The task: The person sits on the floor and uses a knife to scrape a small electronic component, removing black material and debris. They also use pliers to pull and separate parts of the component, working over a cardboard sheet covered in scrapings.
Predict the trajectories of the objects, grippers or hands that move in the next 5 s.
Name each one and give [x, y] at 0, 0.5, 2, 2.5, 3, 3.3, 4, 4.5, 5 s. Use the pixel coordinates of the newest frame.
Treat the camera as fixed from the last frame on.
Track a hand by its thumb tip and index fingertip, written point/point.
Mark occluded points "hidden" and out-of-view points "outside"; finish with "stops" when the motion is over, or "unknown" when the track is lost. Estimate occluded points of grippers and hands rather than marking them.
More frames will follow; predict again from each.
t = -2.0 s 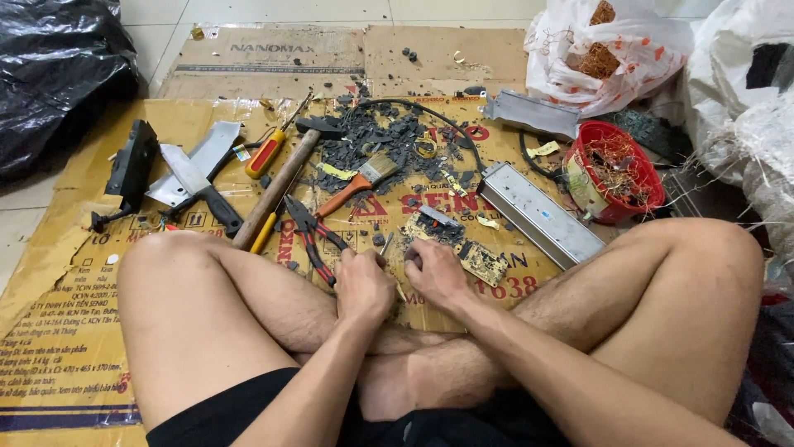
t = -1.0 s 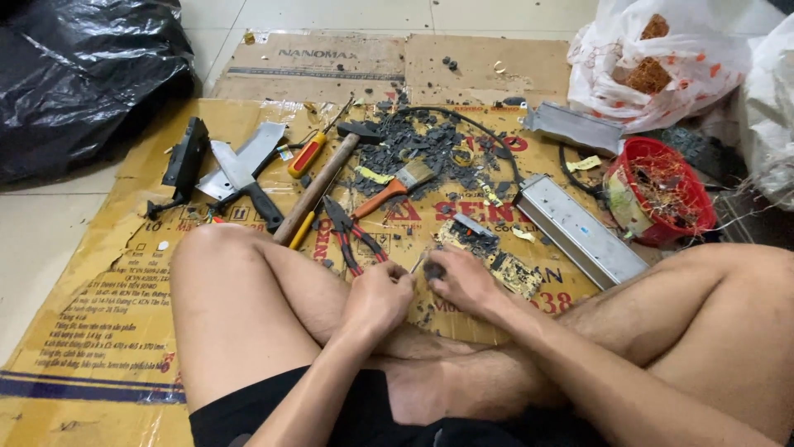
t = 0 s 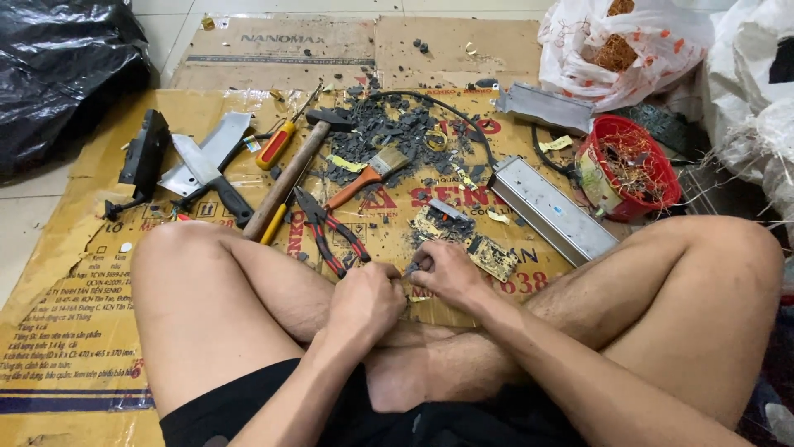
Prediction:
red and black handled pliers: [324, 226] [324, 226] [324, 226] [324, 226] [324, 226] [324, 226] [321, 223] [346, 230] [396, 230]
small amber-handled screwdriver: [395, 281] [396, 280] [405, 269] [396, 263] [387, 256] [382, 253] [390, 258] [390, 258] hidden
small black electronic component: [419, 266] [418, 265] [420, 256] [421, 250] [416, 252] [416, 256] [423, 249] [428, 243] [433, 221]
left hand: [395, 282]/[393, 278] [390, 282]/[391, 280] [408, 273]/[406, 271] [412, 279]/[412, 283] [396, 248]/[396, 249] [384, 254]/[375, 242] [335, 217]/[332, 225] [362, 239]/[372, 245] [399, 256]/[391, 244]
right hand: [414, 277]/[417, 267] [414, 274]/[414, 270] [417, 267]/[418, 259] [419, 260]/[420, 256] [413, 259]/[420, 258] [419, 254]/[420, 256] [438, 236]/[444, 250] [423, 250]/[425, 259] [440, 220]/[434, 225]

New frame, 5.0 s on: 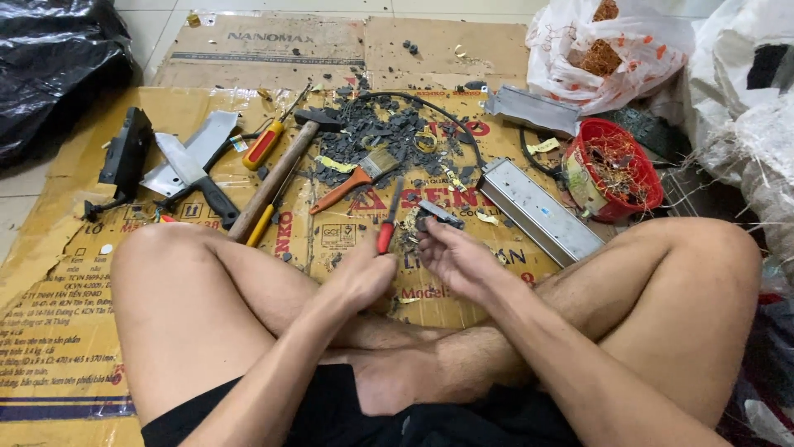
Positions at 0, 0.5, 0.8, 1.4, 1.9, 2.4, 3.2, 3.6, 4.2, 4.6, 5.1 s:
red and black handled pliers: [386, 232] [403, 242] [395, 245] [379, 234] [385, 237] [383, 246] [400, 216] [408, 222] [391, 230] [381, 222] [410, 249]
small black electronic component: [423, 223] [423, 223] [424, 222] [422, 229] [421, 239] [415, 238] hidden hidden [442, 230] [453, 223] [444, 227]
left hand: [388, 258]/[381, 246] [394, 271]/[378, 254] [376, 280]/[368, 242] [363, 265]/[363, 207] [368, 269]/[375, 209] [368, 261]/[367, 229] [407, 243]/[400, 236] [396, 244]/[391, 234] [368, 250]/[381, 208] [366, 249]/[358, 221] [402, 276]/[385, 245]
right hand: [430, 223]/[423, 227] [436, 219]/[430, 221] [440, 223]/[430, 218] [432, 226]/[430, 225] [425, 237]/[423, 236] [423, 230]/[417, 232] [382, 293]/[388, 249] [424, 265]/[397, 245] [449, 225]/[434, 231] [453, 231]/[448, 215] [455, 229]/[451, 218]

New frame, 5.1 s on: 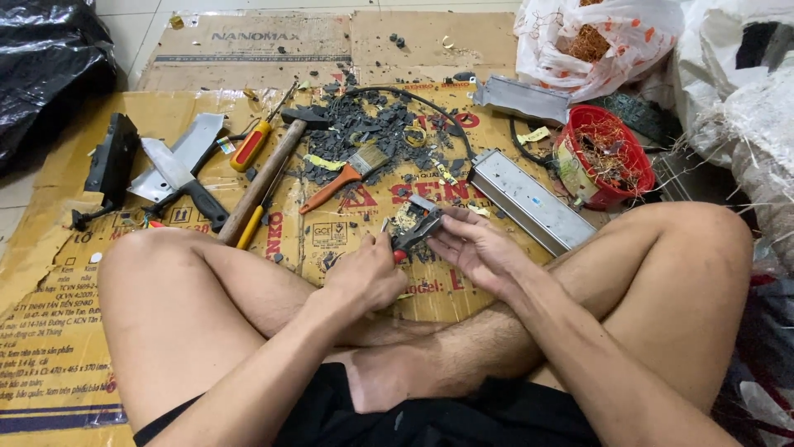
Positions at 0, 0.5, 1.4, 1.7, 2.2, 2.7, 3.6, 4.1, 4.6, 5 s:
red and black handled pliers: [402, 243] [397, 238] [397, 238] [396, 241] [395, 224] [429, 214] [395, 220] [398, 227] [399, 238] [397, 236]
small black electronic component: [437, 220] [437, 222] [427, 234] [423, 239] [428, 226] [430, 222] [433, 214] [435, 221] [432, 227] [436, 230]
left hand: [395, 271]/[378, 241] [385, 265]/[373, 245] [385, 250]/[374, 229] [385, 251]/[373, 235] [398, 247]/[377, 227] [429, 238]/[419, 244] [383, 231]/[379, 201] [392, 242]/[385, 209] [388, 245]/[380, 236] [398, 261]/[387, 219]
right hand: [447, 222]/[443, 210] [450, 219]/[444, 219] [435, 232]/[441, 231] [433, 235]/[443, 235] [440, 223]/[428, 228] [401, 302]/[386, 287] [446, 202]/[432, 216] [444, 216]/[431, 219] [440, 217]/[428, 226] [446, 224]/[437, 228]

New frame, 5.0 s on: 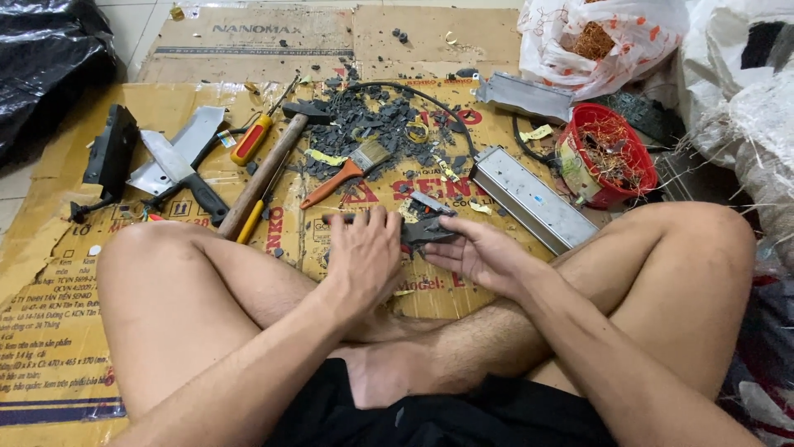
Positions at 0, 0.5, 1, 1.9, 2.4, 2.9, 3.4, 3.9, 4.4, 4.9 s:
red and black handled pliers: [399, 232] [335, 226] [344, 226] stops
small black electronic component: [438, 227] [418, 245] [410, 255] [445, 245] [407, 254] [418, 249] [422, 246] [442, 234] [436, 237] [408, 257]
left hand: [400, 258]/[389, 215] [394, 243]/[384, 211] [403, 256]/[406, 249] [380, 242]/[386, 235] [399, 259]/[401, 248] [389, 251]/[389, 244] [395, 249]/[395, 245] [396, 260]/[399, 258] [388, 252]/[387, 246] [397, 255]/[399, 253]
right hand: [448, 221]/[439, 225] [425, 238]/[425, 239] [418, 242]/[407, 252] [444, 231]/[435, 238] [411, 252]/[416, 265] [416, 244]/[421, 257] [420, 237]/[422, 250] [439, 228]/[439, 242] [432, 238]/[432, 250] [414, 257]/[415, 264]

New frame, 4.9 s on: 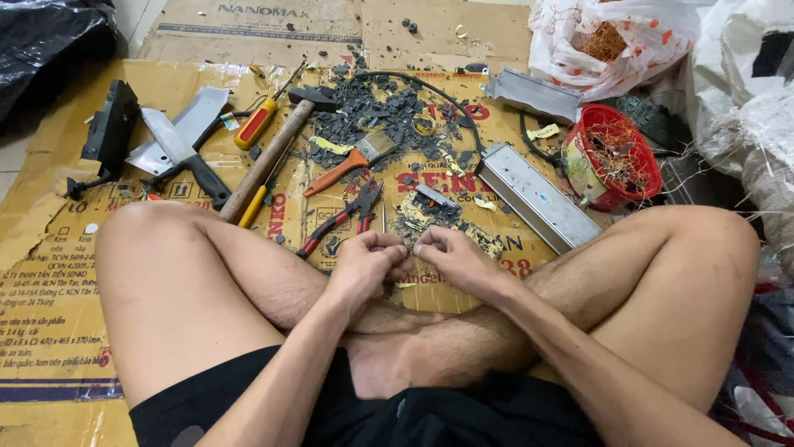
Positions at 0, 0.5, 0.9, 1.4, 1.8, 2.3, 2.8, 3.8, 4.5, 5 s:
left hand: [401, 248]/[402, 245] [404, 255]/[405, 250] [402, 255]/[405, 248] [403, 250]/[404, 245] [401, 246]/[397, 243] [392, 244]/[401, 237] [396, 244]/[401, 232] [406, 250]/[409, 242] [409, 258]/[408, 258] [408, 256]/[407, 262]
right hand: [418, 250]/[418, 257] [413, 250]/[416, 257] [425, 242]/[427, 258] [419, 249]/[424, 264] [412, 256]/[419, 267] [412, 259]/[420, 270] [417, 240]/[416, 247] [418, 252]/[421, 259] [419, 271]/[418, 271] [418, 261]/[420, 265]

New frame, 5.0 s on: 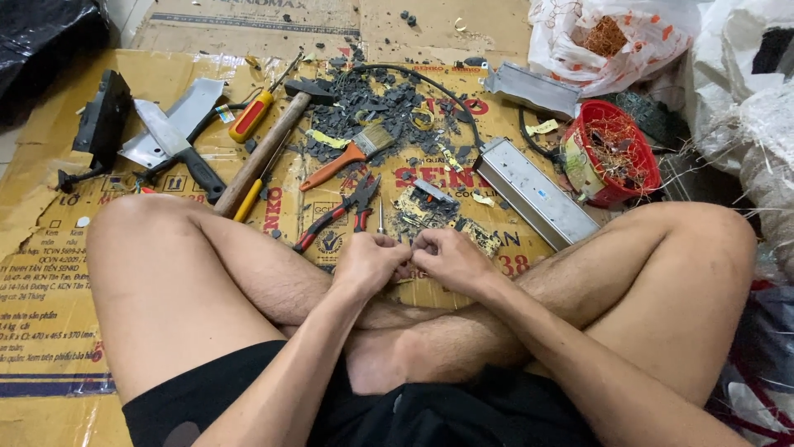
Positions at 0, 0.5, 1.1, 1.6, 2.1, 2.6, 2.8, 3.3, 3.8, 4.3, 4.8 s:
small black electronic component: [411, 256] [416, 254] [404, 244] [409, 243] [399, 245] [396, 239] [401, 244] [397, 241] hidden hidden hidden
left hand: [406, 252]/[404, 257] [410, 257]/[410, 254] [393, 243]/[401, 240] [397, 242]/[403, 237] [386, 237]/[390, 234] [385, 230]/[387, 226] [392, 239]/[394, 234] [388, 232]/[389, 229] [403, 247]/[403, 244] [412, 274]/[414, 266] [390, 245]/[391, 240]
right hand: [416, 257]/[417, 260] [417, 247]/[421, 264] [420, 230]/[418, 243] [419, 233]/[420, 243] [418, 240]/[432, 252] [409, 237]/[410, 246] [416, 239]/[423, 257] [419, 234]/[418, 238] [420, 236]/[418, 249] [426, 244]/[433, 253] [419, 251]/[432, 258]

